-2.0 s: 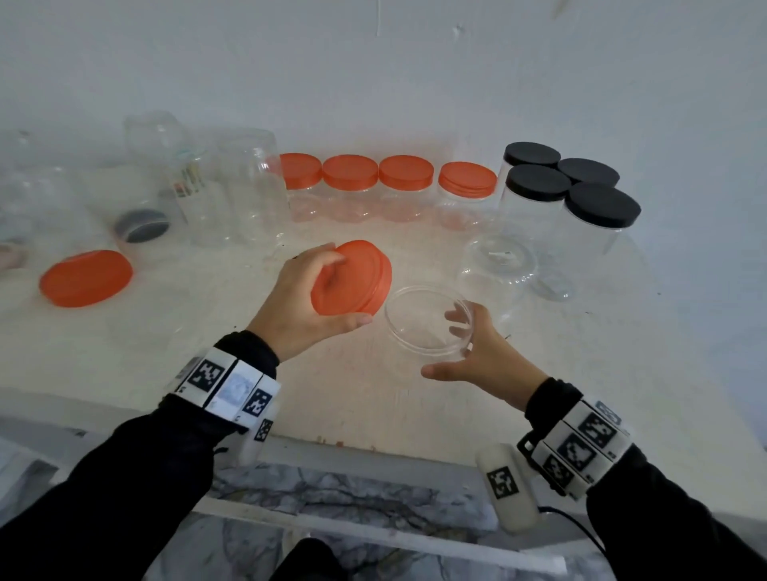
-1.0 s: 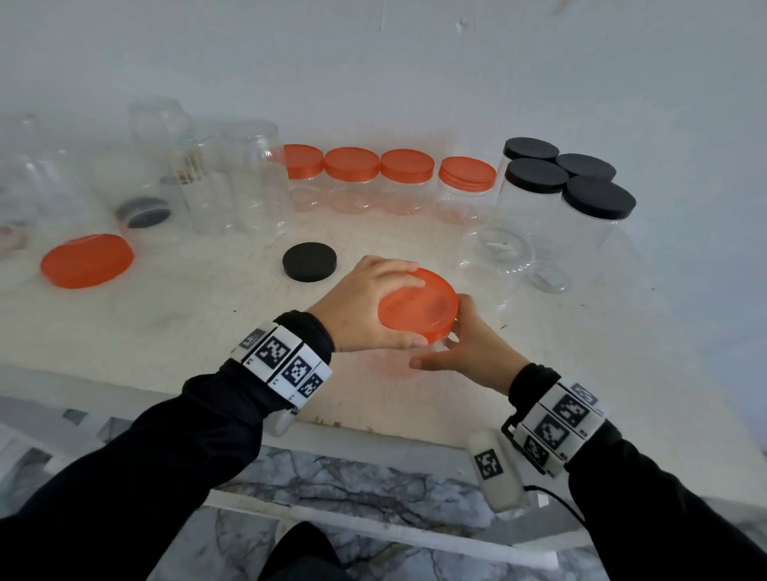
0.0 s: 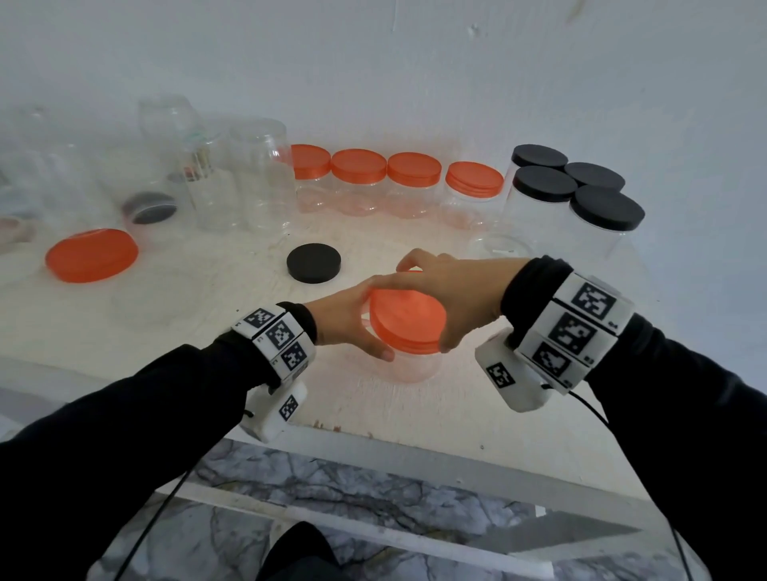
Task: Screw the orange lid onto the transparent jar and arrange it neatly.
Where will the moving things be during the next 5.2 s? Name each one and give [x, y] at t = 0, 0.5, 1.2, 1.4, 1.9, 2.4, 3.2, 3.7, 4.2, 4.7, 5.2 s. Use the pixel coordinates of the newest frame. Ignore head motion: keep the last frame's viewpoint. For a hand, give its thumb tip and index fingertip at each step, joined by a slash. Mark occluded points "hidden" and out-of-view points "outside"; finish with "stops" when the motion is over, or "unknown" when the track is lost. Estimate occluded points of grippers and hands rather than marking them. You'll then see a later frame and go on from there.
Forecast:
orange lid: [409, 319] [410, 320] [409, 323] [411, 323] [408, 321] [410, 321] [410, 324] [408, 325] [409, 327] [408, 329] [394, 293]
short transparent jar: [407, 362] [408, 363] [407, 368] [408, 369] [409, 369] [409, 369] [410, 372] [410, 374] [409, 376] [409, 379] [394, 339]
left hand: [395, 360]/[405, 286] [397, 358]/[413, 290] [392, 360]/[408, 293] [392, 360]/[409, 295] [397, 366]/[403, 298] [396, 365]/[402, 302] [399, 371]/[402, 303] [400, 370]/[405, 299] [401, 375]/[404, 312] [401, 374]/[411, 307] [375, 335]/[375, 276]
right hand: [437, 350]/[367, 283] [447, 348]/[369, 295] [416, 363]/[369, 285] [408, 363]/[371, 284] [382, 349]/[393, 283] [407, 364]/[362, 300] [422, 373]/[366, 302] [380, 354]/[383, 281] [406, 375]/[372, 299] [392, 367]/[376, 286] [386, 333]/[378, 276]

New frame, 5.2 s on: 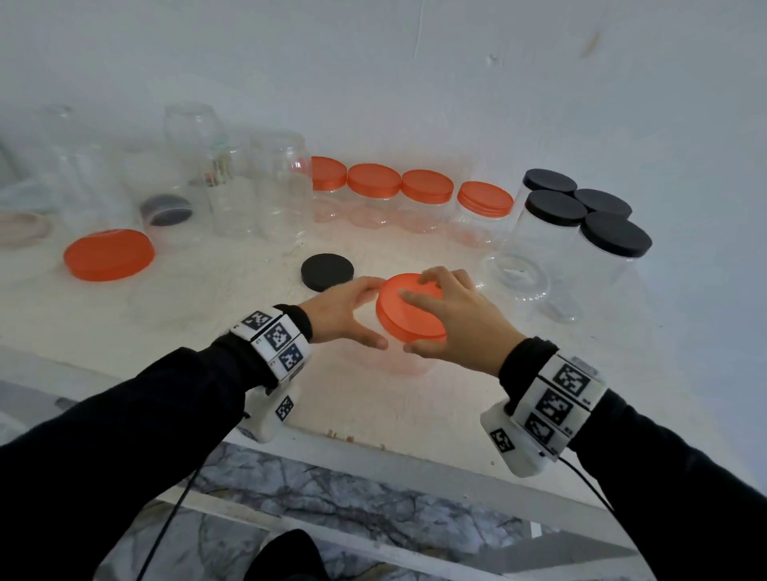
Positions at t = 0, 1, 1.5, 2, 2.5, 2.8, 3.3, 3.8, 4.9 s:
orange lid: [411, 307] [409, 213] [414, 206] stops
short transparent jar: [407, 352] [411, 262] [418, 255] [419, 253] stops
orange lid: [109, 255] [109, 255] [109, 255] [109, 255] [126, 252] [110, 254] [138, 272] [139, 271] [356, 240]
left hand: [391, 348]/[390, 289] [301, 181]/[295, 145] [296, 179]/[294, 148] [284, 173]/[284, 143] [140, 235]/[133, 226] [157, 263]/[146, 248] [162, 277]/[152, 245] [161, 278]/[152, 240] [353, 261]/[381, 220]
right hand: [402, 346]/[395, 290] [393, 236]/[403, 201] [397, 226]/[410, 195] [399, 226]/[410, 197] [399, 229]/[412, 201] [400, 232]/[413, 203] [399, 231]/[411, 200] [399, 232]/[411, 200] [458, 284]/[486, 237]

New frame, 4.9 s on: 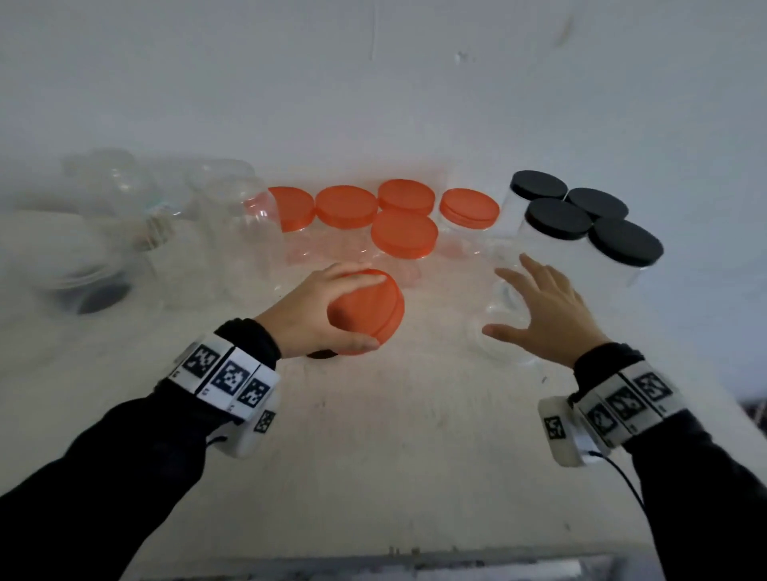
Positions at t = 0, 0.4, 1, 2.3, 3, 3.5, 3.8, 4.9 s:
orange lid: [367, 308] [389, 313] [380, 299] [396, 296] [432, 345] [419, 340] [411, 345] [409, 346]
short transparent jar: [513, 317] [513, 327] [468, 304] [429, 338] [427, 384] [417, 391] [409, 393] [408, 394]
left hand: [378, 345]/[388, 275] [400, 345]/[408, 279] [393, 327]/[397, 264] [407, 326]/[410, 259] [432, 386]/[456, 318] [409, 401]/[414, 283] [404, 394]/[398, 312] [393, 388]/[399, 317]
right hand: [482, 326]/[498, 265] [496, 344]/[492, 276] [454, 341]/[465, 264] [429, 382]/[451, 311] [418, 395]/[438, 327] [437, 385]/[436, 292] [414, 390]/[373, 306] [388, 379]/[387, 300]

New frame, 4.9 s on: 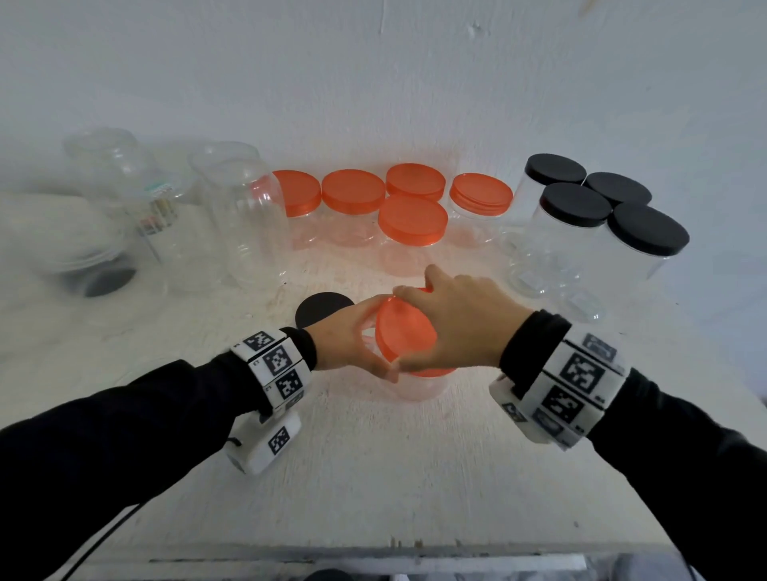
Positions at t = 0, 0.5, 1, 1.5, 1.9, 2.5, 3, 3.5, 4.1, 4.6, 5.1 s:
left hand: [398, 377]/[405, 305] [399, 378]/[405, 304] [400, 380]/[411, 301] [399, 381]/[406, 307] [401, 385]/[410, 312] [400, 382]/[411, 311] [404, 391]/[413, 312] [401, 387]/[414, 314] [403, 386]/[410, 309] stops
right hand: [392, 368]/[392, 287] [393, 374]/[382, 291] [423, 380]/[368, 305] [389, 368]/[392, 295] [415, 389]/[369, 309] [394, 382]/[373, 302] [424, 394]/[367, 317] [391, 377]/[378, 302] [392, 372]/[384, 299] [396, 374]/[384, 280] [419, 395]/[370, 317]

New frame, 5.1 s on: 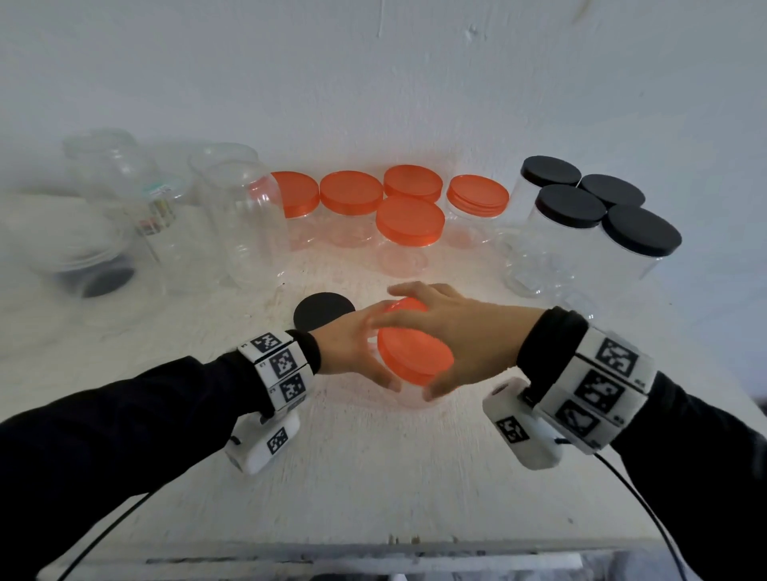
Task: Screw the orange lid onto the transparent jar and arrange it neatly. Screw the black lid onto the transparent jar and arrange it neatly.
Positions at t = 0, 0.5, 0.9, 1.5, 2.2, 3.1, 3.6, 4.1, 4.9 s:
orange lid: [418, 341] [417, 344] [417, 345] [412, 347] [414, 342] [471, 252] [468, 235] [467, 229] [463, 228]
short transparent jar: [413, 391] [412, 391] [412, 391] [405, 392] [408, 390] [459, 291] [457, 273] [455, 267] [449, 266]
left hand: [404, 388]/[413, 311] [404, 389]/[413, 311] [402, 388]/[413, 312] [398, 389]/[413, 315] [404, 393]/[411, 309] [278, 206]/[262, 166] [269, 207]/[263, 172] [331, 253]/[333, 231] [331, 348]/[332, 290]
right hand: [416, 394]/[368, 317] [416, 391]/[368, 326] [419, 390]/[369, 322] [419, 394]/[368, 318] [410, 385]/[391, 305] [462, 273]/[472, 250] [459, 256]/[466, 235] [460, 248]/[467, 228] [451, 252]/[471, 223]

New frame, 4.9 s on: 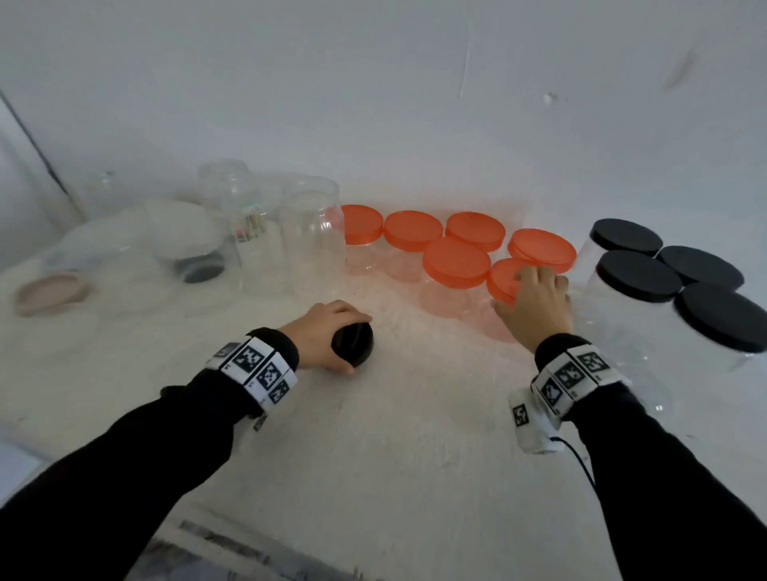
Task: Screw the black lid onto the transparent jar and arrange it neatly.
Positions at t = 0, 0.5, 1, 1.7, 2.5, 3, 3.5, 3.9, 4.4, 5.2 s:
black lid: [352, 343] [151, 276] [53, 239] [91, 235] [218, 245] [256, 238] [291, 235] [332, 241] [360, 271] [373, 284]
tall transparent jar: [262, 252] [262, 252] [247, 240] [232, 259] [341, 318] [360, 319] [394, 322] [393, 327] [385, 342] [362, 337]
left hand: [355, 368]/[370, 316] [181, 305]/[188, 242] [93, 273]/[108, 208] [125, 271]/[145, 204] [237, 278]/[252, 211] [271, 270]/[286, 203] [300, 261]/[323, 209] [336, 263]/[364, 222] [356, 291]/[391, 259] [358, 322]/[388, 243]
right hand: [494, 302]/[522, 277] [273, 252]/[277, 224] [217, 238]/[235, 204] [223, 279]/[220, 214] [329, 359]/[366, 309] [342, 365]/[384, 309] [363, 369]/[411, 314] [364, 363]/[409, 322] [367, 364]/[402, 324] [372, 353]/[420, 284]

